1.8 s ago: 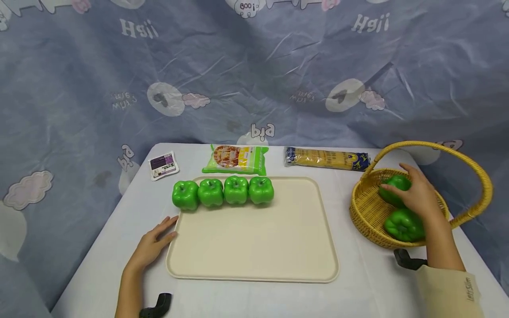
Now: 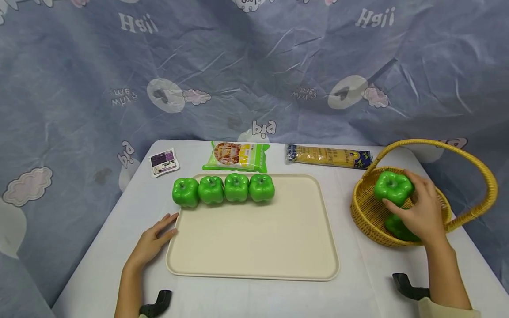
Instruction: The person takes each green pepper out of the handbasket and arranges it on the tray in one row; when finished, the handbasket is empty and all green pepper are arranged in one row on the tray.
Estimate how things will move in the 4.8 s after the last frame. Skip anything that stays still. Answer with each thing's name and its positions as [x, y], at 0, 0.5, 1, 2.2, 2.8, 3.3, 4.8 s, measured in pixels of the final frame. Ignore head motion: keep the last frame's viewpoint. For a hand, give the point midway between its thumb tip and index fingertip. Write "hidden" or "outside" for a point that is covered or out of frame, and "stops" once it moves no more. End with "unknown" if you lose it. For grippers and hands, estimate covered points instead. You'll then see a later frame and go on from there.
green bell pepper: [393, 188] [349, 188] [304, 188] [287, 188] stops
green bell pepper: [402, 228] [402, 228] [402, 228] [402, 228] [402, 228] [402, 223] [400, 214]
right hand: [401, 186] [357, 189] [310, 187] [293, 185] [347, 194] [402, 217] [408, 209]

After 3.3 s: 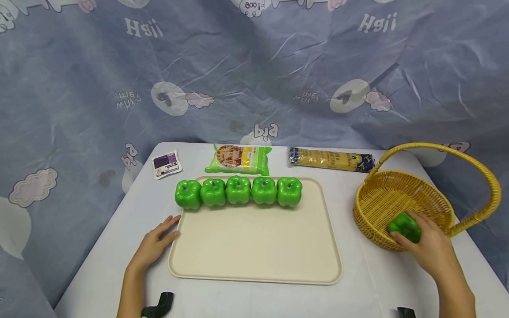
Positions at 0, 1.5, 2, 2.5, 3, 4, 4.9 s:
green bell pepper: [406, 227] [403, 218] [398, 209] [399, 207] [398, 206] [399, 201] [328, 190]
right hand: [405, 221] [412, 212] [403, 206] [399, 203] [400, 203] [408, 198] [333, 186]

